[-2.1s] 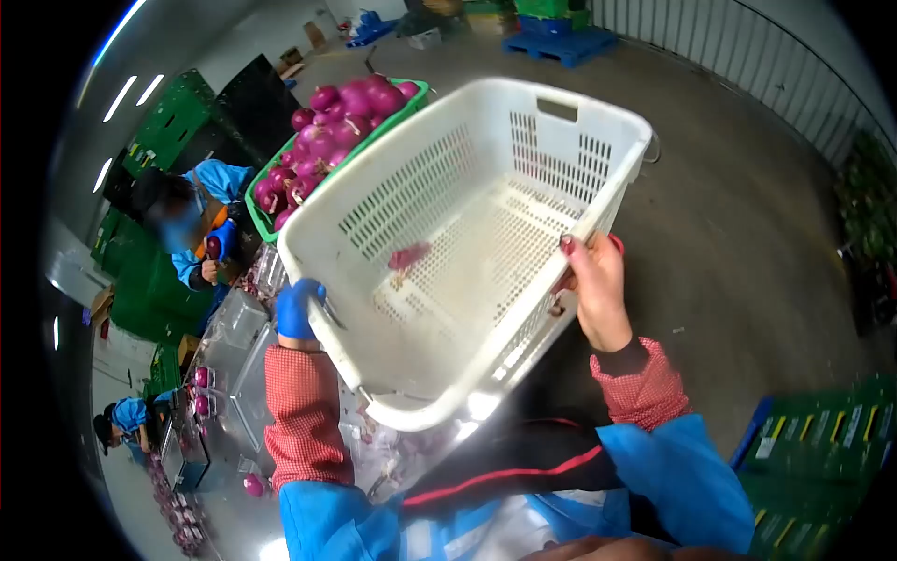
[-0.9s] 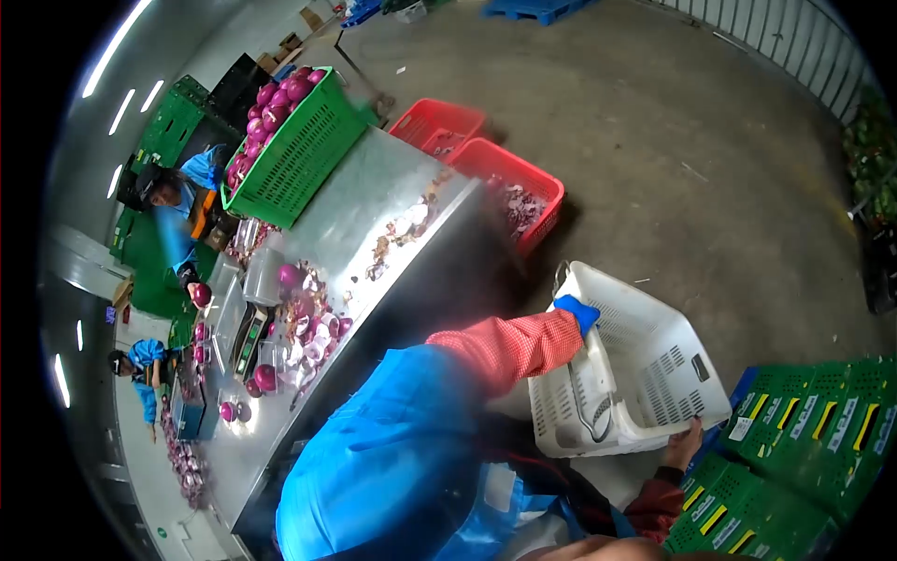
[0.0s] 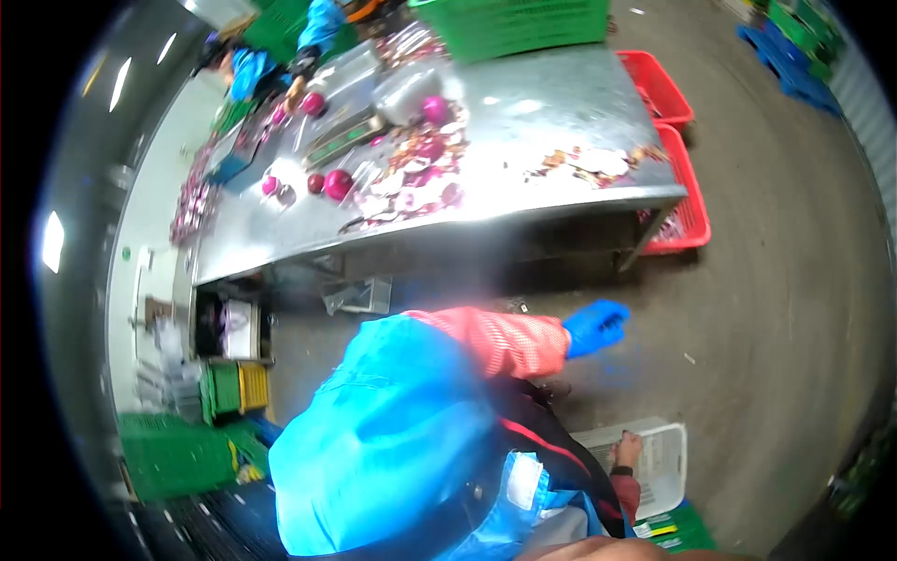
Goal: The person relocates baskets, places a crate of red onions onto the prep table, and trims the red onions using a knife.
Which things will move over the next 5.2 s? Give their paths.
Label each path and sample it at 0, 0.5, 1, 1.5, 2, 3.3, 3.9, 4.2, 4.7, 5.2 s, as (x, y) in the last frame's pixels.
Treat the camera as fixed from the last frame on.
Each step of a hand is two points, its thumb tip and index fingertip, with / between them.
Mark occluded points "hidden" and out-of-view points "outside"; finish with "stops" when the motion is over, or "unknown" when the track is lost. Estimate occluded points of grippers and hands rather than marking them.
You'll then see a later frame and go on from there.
pile of onion peels: (413, 175) (413, 175) (413, 175) (427, 187) (492, 197) (624, 193) (648, 184) stops
left hand: (614, 338)/(619, 320) (392, 191)/(366, 188) (400, 200)/(387, 192) (391, 186)/(369, 183) (446, 163)/(424, 160) (658, 171)/(634, 125) (692, 156)/(671, 136) (699, 207)/(683, 205) (706, 130)/(698, 137) (679, 99)/(677, 106)
right hand: (625, 434)/(627, 436) (593, 287)/(599, 295) (477, 190)/(483, 191) (392, 144)/(389, 129) (435, 158)/(434, 148) (714, 169)/(718, 166) (796, 234)/(799, 241) (810, 190)/(813, 195) (786, 179)/(788, 183) (769, 98)/(772, 104)

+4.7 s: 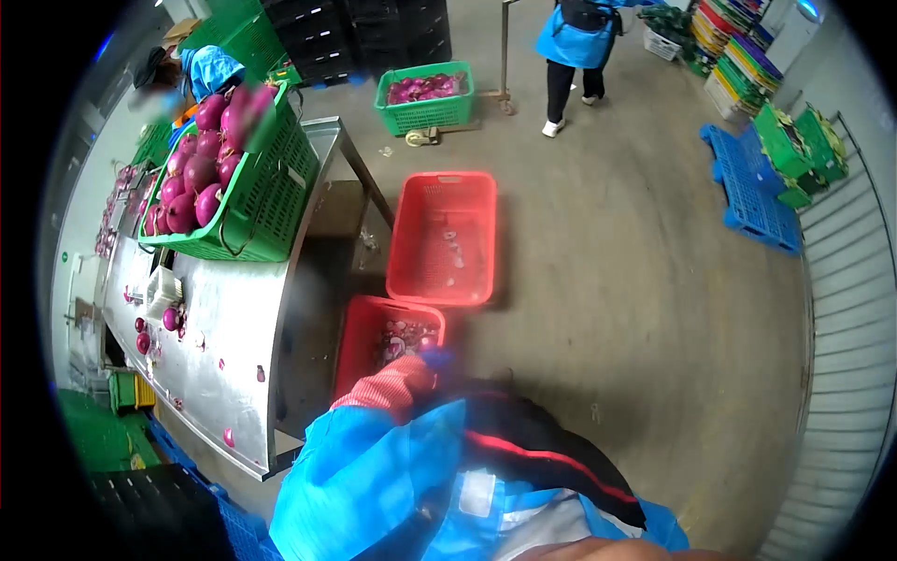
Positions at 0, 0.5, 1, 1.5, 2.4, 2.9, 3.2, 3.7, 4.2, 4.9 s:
green crate of red onions: (425, 98) (425, 98) (425, 98) (425, 98) (425, 98) (476, 24) (475, 36) (466, 39) (448, 72) (443, 79)
metal hand trolley: (493, 101) (493, 101) (493, 101) (493, 101) (497, 54) (513, 53) (515, 63) (509, 63) (509, 85) (509, 85)
left hand: (449, 358)/(442, 357) (460, 286)/(455, 293) (492, 231)/(490, 233) (465, 140)/(466, 146) (493, 96)/(496, 102) (574, 136)/(571, 140) (575, 137)/(573, 143) (557, 149)/(558, 154) (453, 101)/(453, 109) (414, 96)/(410, 105)
right hand: (567, 437)/(579, 434) (639, 297)/(645, 303) (596, 129)/(602, 134) (533, 19)/(532, 14) (515, 8)/(515, 5) (533, 8)/(530, 4) (537, 14)/(536, 7) (532, 11)/(531, 4) (495, 69)/(501, 71) (477, 80)/(481, 83)

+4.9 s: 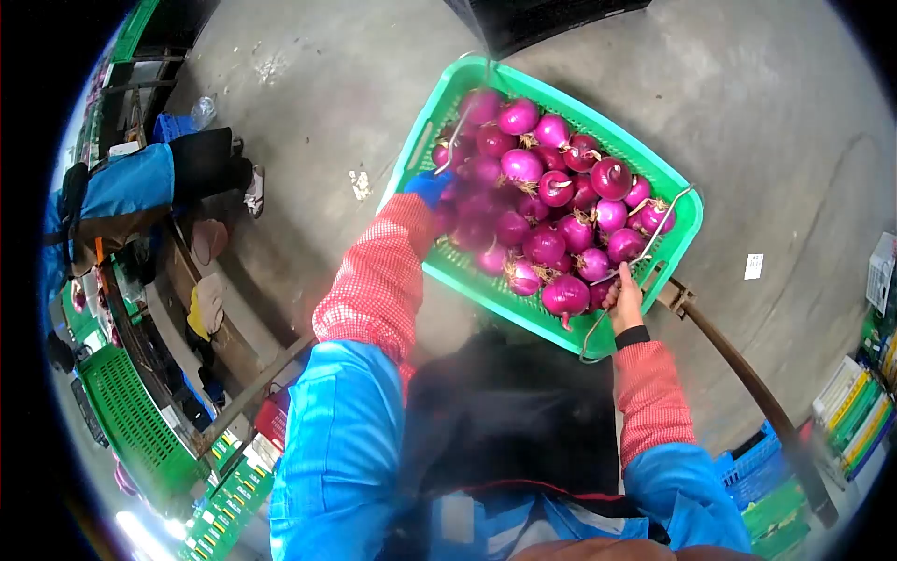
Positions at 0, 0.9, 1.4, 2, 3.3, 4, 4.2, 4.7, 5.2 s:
green crate of red onions: (544, 208) (547, 277) outside (662, 519) (514, 549) (237, 544) (179, 480) (122, 349) (71, 287)
left hand: (453, 174)/(440, 176) (355, 319)/(356, 341) outside outside outside outside outside unknown
right hand: (626, 263)/(619, 282) (732, 292)/(737, 306) (838, 360)/(839, 368) (834, 241)/(841, 237) (768, 334)/(709, 334) unknown

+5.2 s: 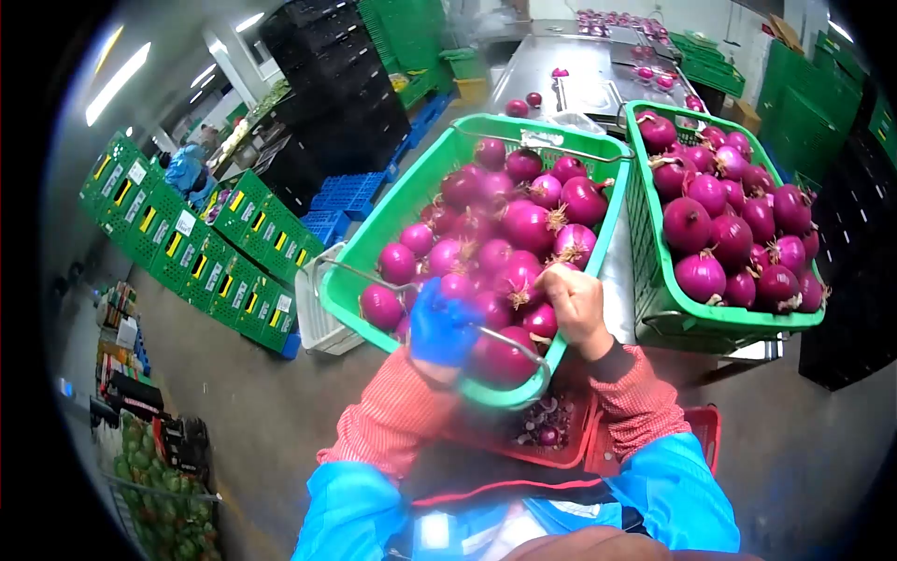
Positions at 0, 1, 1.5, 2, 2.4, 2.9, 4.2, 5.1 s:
green crate of red onions: (484, 252) (506, 195) stops
nearly empty red plastic basket: (680, 439) (680, 439) (680, 439) (654, 452) (621, 501) (406, 532) (292, 273) (290, 270)
left hand: (435, 279)/(438, 301) (371, 441)/(382, 447) (362, 488)/(363, 493) (389, 513)/(387, 515) (362, 555)/(362, 554) (306, 531)/(323, 535) (279, 386)/(284, 392) (296, 317)/(304, 322)
right hand: (550, 273)/(541, 280) (486, 430)/(489, 425) (570, 483)/(583, 484) (587, 466)/(594, 466) (637, 511)/(649, 514) (360, 520)/(389, 533) (292, 365)/(299, 363) (300, 295)/(313, 288)

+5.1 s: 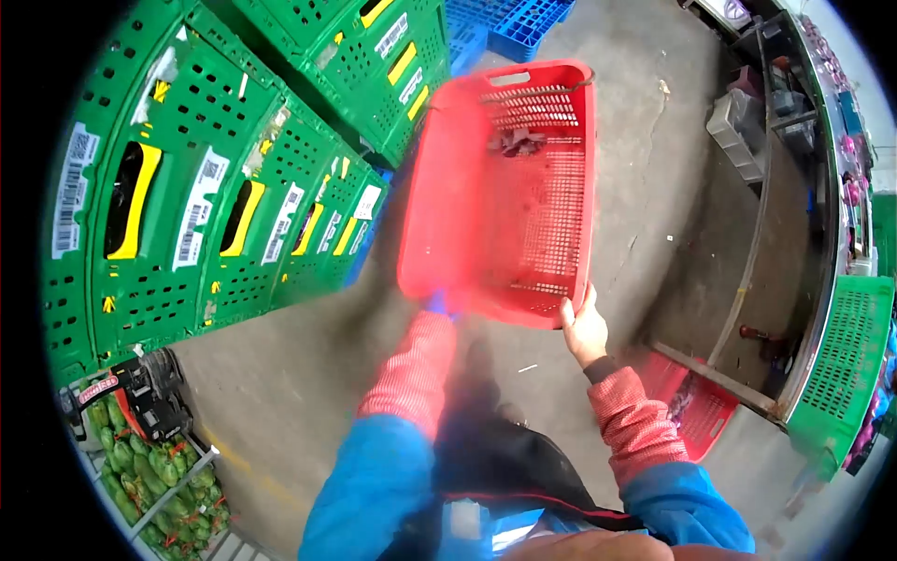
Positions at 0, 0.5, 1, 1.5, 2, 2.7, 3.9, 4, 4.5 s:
nearly empty red plastic basket: (500, 194) (503, 201) (523, 179) (547, 143) (610, 276) stops
small curved knife: hidden hidden hidden hidden hidden (870, 188) (872, 228) (872, 233) (877, 255)
left hand: (441, 272)/(447, 274) (448, 292)/(452, 291) (506, 143)/(520, 155) (570, 84)/(564, 92) (544, 297)/(536, 295) (695, 143)/(690, 149) (869, 159)/(867, 165) (891, 206)/(895, 218) (894, 301)/(889, 301)
right hand: (563, 302)/(591, 285) (591, 381)/(600, 376) (634, 349)/(635, 354) (645, 319)/(644, 325) (673, 368)/(659, 387) (824, 257)/(821, 260) (854, 214)/(853, 219) (857, 231)/(856, 240) (862, 249)/(860, 257)

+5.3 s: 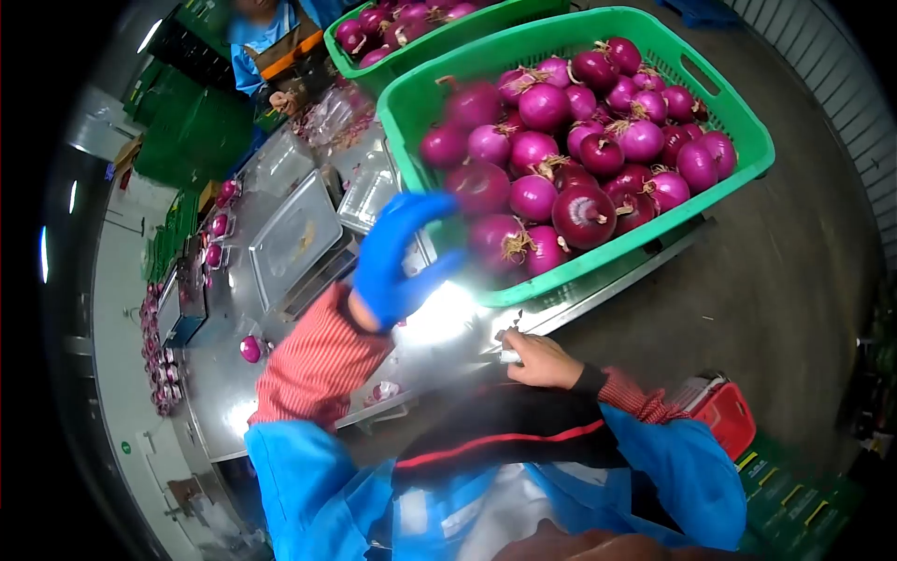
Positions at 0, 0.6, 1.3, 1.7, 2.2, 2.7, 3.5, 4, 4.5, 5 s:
small curved knife: (507, 355) (538, 349) (409, 366) (373, 380) (415, 338) (384, 351) (408, 332) (391, 340) (391, 367) (402, 354)
large red onion: (583, 216) (606, 218) (370, 345) (376, 377) (360, 374) (364, 363) (363, 373) (384, 352) (386, 376) (390, 363)
left hand: (457, 261)/(457, 212) (602, 222)/(611, 200) (344, 345)/(375, 323) (379, 381)/(383, 360) (356, 375)/(359, 347) (357, 381)/(343, 335) (352, 374)/(372, 357) (380, 374)/(365, 327) (376, 392)/(386, 353) (376, 379)/(370, 337)
right hand: (514, 365)/(507, 341) (537, 362)/(540, 340) (447, 373)/(435, 363) (417, 371)/(394, 352) (451, 343)/(440, 329) (423, 349)/(409, 330) (425, 336)/(422, 316) (411, 345)/(406, 343) (433, 357)/(415, 343) (415, 351)/(411, 356)

